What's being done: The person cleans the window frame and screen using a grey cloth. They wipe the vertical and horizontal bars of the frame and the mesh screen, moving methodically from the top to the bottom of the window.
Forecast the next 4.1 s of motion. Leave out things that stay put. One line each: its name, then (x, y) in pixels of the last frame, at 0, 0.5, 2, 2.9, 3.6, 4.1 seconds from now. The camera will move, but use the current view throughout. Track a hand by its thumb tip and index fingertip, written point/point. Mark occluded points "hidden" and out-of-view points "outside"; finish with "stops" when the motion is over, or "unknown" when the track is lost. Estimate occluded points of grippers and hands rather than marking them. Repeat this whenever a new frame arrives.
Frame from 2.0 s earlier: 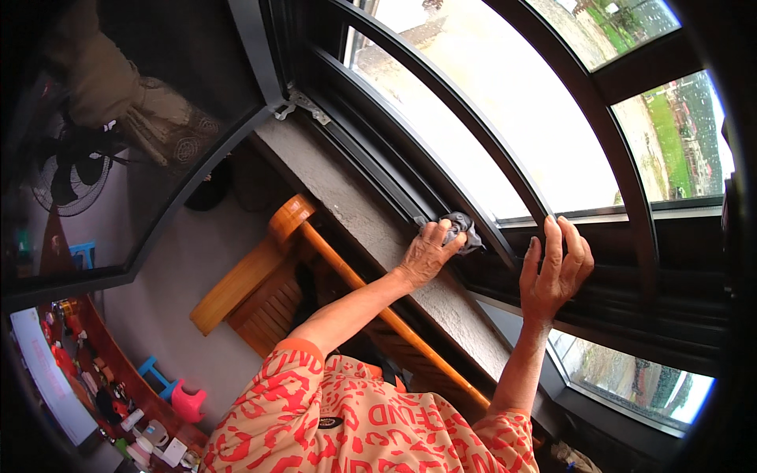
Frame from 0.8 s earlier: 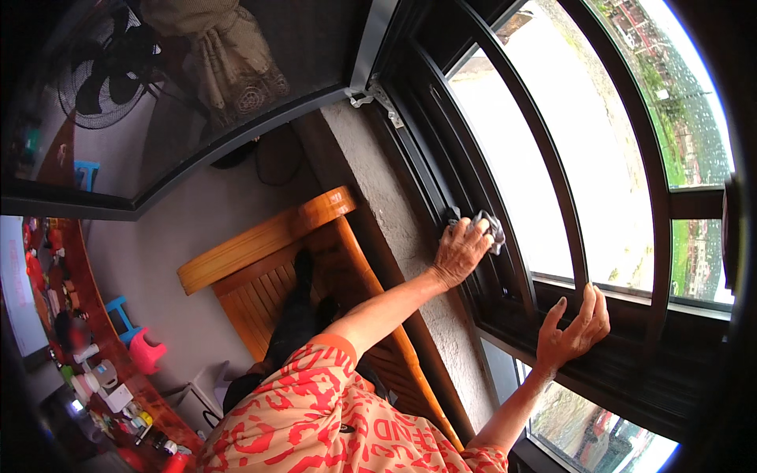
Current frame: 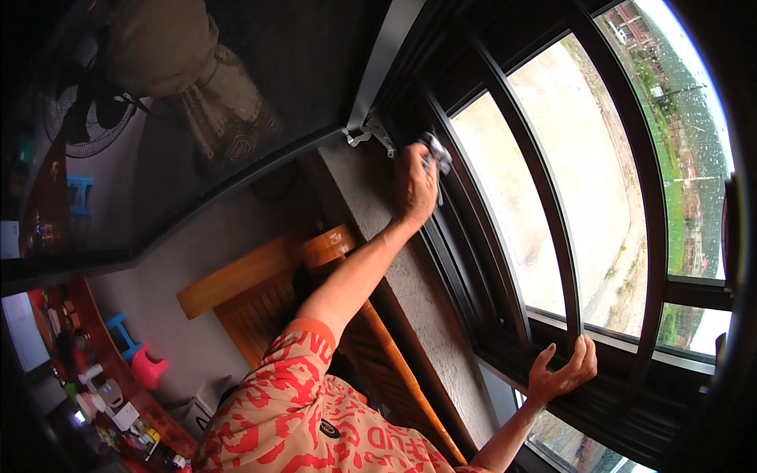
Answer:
grey cloth: (433, 153) (435, 160) (422, 114) (423, 116) (450, 163) (442, 153)
left hand: (436, 163)/(428, 151) (444, 172)/(433, 153) (421, 103)/(417, 88) (418, 107)/(415, 86) (455, 165)/(455, 140) (452, 125)/(419, 123)

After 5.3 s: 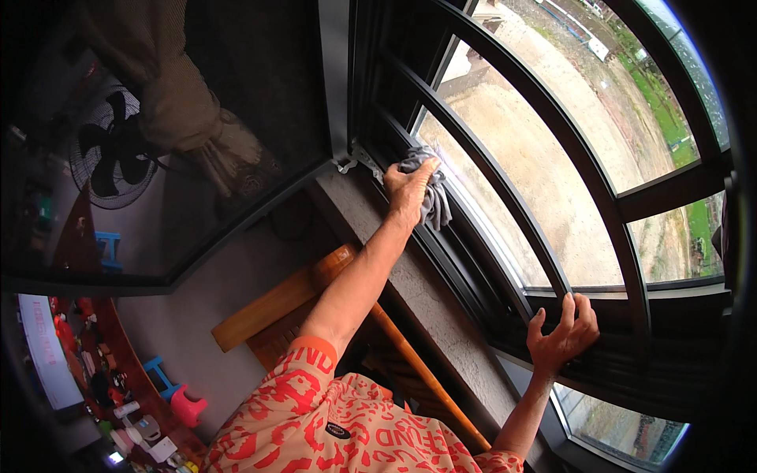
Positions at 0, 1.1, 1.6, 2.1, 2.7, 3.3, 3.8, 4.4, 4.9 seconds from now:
grey cloth: (428, 183) (397, 145) (429, 183) (469, 243) (456, 222) (481, 258) (435, 193) (428, 185) (468, 239)
left hand: (436, 159)/(425, 159) (388, 113)/(384, 121) (431, 156)/(422, 159) (474, 216)/(464, 217) (462, 197)/(448, 199) (491, 235)/(479, 232) (439, 168)/(432, 172) (430, 157)/(419, 160) (471, 216)/(461, 216)
right hand: (549, 310)/(568, 296) (553, 317)/(572, 306) (548, 315)/(569, 301) (519, 302)/(524, 289) (510, 287)/(513, 276) (510, 289)/(514, 280) stops

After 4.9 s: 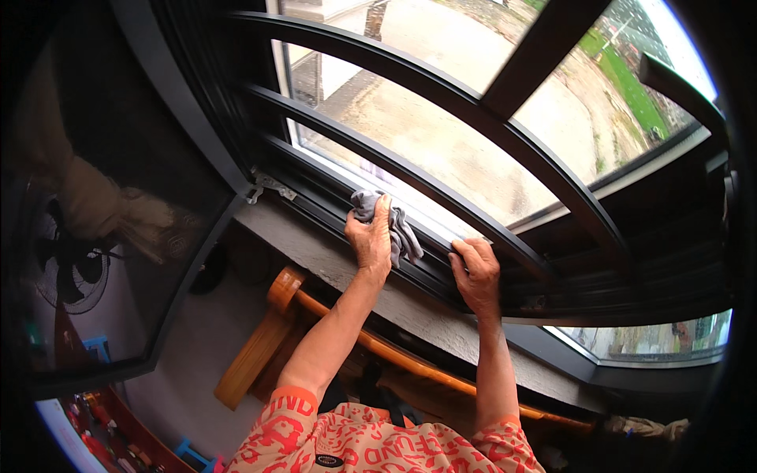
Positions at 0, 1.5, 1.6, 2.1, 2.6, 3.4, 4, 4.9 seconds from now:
grey cloth: (390, 220) (468, 274) (476, 273) (454, 263) (442, 252) (512, 265) (497, 274) (463, 273)
left hand: (382, 197)/(375, 200) (478, 259)/(465, 256) (488, 267)/(475, 261) (458, 243)/(441, 238) (443, 235)/(425, 229) (512, 273)/(504, 254) (491, 283)/(496, 267) (467, 280)/(461, 269)
right hand: (455, 256)/(457, 244) (485, 321)/(484, 313) (485, 322)/(484, 314) (487, 318)/(483, 309) (490, 316)/(485, 307) (502, 335)/(501, 329) (493, 342)/(492, 336) (493, 350)/(490, 345)

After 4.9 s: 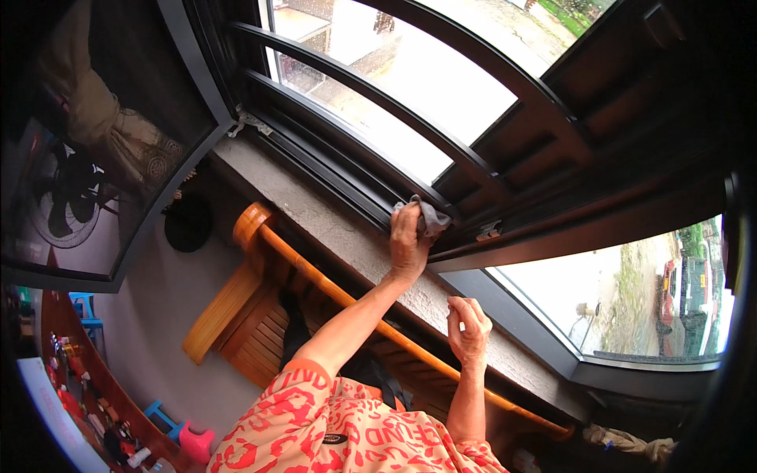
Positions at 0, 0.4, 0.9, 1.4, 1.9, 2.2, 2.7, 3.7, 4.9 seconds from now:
grey cloth: (427, 218) (431, 224) (423, 228) (403, 214) (312, 139) (335, 154) (385, 187) (486, 167) (434, 130)
left hand: (432, 227)/(425, 211) (431, 232)/(433, 211) (424, 238)/(429, 210) (390, 207)/(398, 188) (301, 125)/(286, 110) (345, 148)/(328, 125) (379, 191)/(385, 179) (315, 111)/(305, 84) (319, 95)/(327, 58)
right hand: (457, 310)/(452, 301) (450, 312)/(445, 305) (440, 306)/(436, 298) (435, 304)/(430, 295) (421, 308)/(416, 300) (411, 306)/(407, 297) (419, 318)/(416, 309) (455, 195)/(493, 159) (424, 155)/(436, 118)

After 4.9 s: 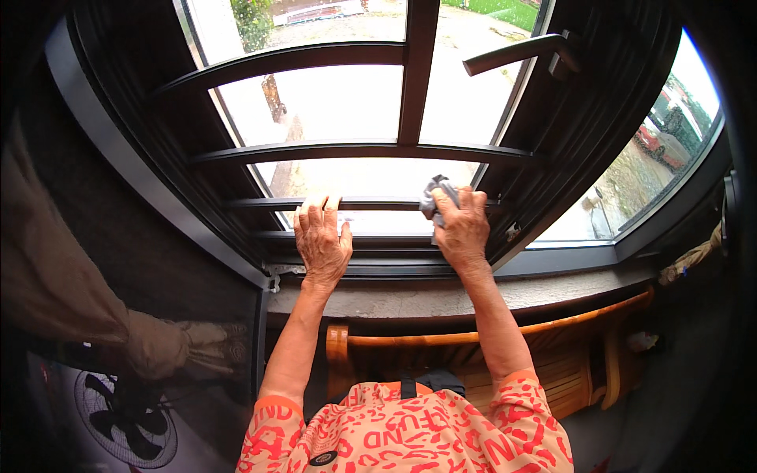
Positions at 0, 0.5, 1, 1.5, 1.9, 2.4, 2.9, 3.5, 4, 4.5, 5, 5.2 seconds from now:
grey cloth: (439, 199) (412, 198) (486, 204) (403, 198) (379, 200) (296, 200) (314, 200) (266, 197) (332, 199) (361, 196) (395, 202) (421, 204)
left hand: (344, 223)/(336, 194) (344, 224)/(334, 195) (344, 223)/(330, 194) (346, 223)/(329, 192) (281, 234)/(265, 207) (285, 236)/(266, 207) (265, 248)/(241, 227) (276, 264)/(265, 247) (301, 272)/(296, 256) (331, 280)/(328, 265) (361, 280)/(359, 268) (367, 281)/(368, 271)
right hand: (443, 218)/(436, 191) (418, 218)/(414, 191) (483, 220)/(486, 197) (414, 213)/(405, 196) (388, 213)/(375, 194) (308, 211)/(298, 198) (331, 213)/(308, 200) (268, 218)/(263, 195) (343, 208)/(334, 192) (364, 206)/(362, 190) (393, 211)/(390, 192) (419, 210)/(416, 194)

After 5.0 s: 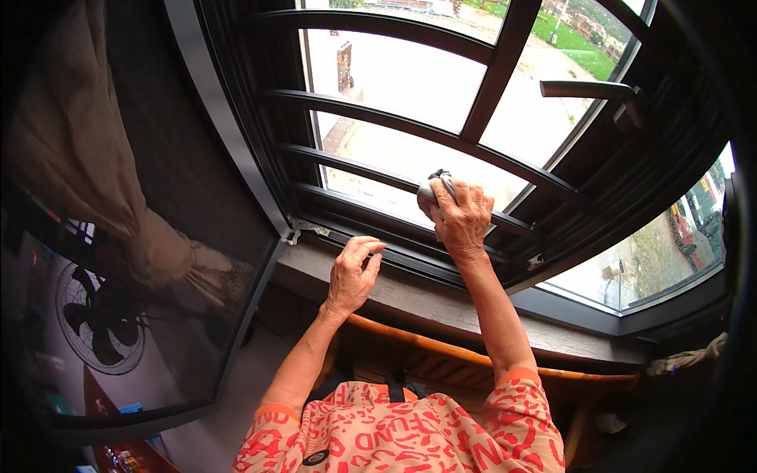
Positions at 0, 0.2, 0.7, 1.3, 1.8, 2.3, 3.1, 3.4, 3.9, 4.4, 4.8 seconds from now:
grey cloth: (436, 194) (460, 204) (454, 197) (483, 212) (523, 230) (504, 219) (435, 191) (397, 181) (394, 177) (465, 203) (428, 191)
left hand: (379, 257)/(382, 245) (385, 260)/(389, 250) (391, 265)/(396, 258) (406, 271)/(410, 263) (407, 277)/(411, 267) (412, 277)/(416, 269) (399, 276)/(402, 268) (386, 279)/(389, 272) (393, 280)/(397, 273) (402, 287)/(405, 281) (393, 290)/(395, 283)
right hand: (432, 202)/(435, 184) (456, 209)/(458, 193) (456, 203)/(456, 190) (479, 218)/(485, 203) (523, 234)/(528, 220) (502, 223)/(504, 212) (440, 202)/(436, 187) (403, 200)/(390, 187) (399, 200)/(391, 193) (465, 220)/(463, 213) (437, 204)/(423, 187)

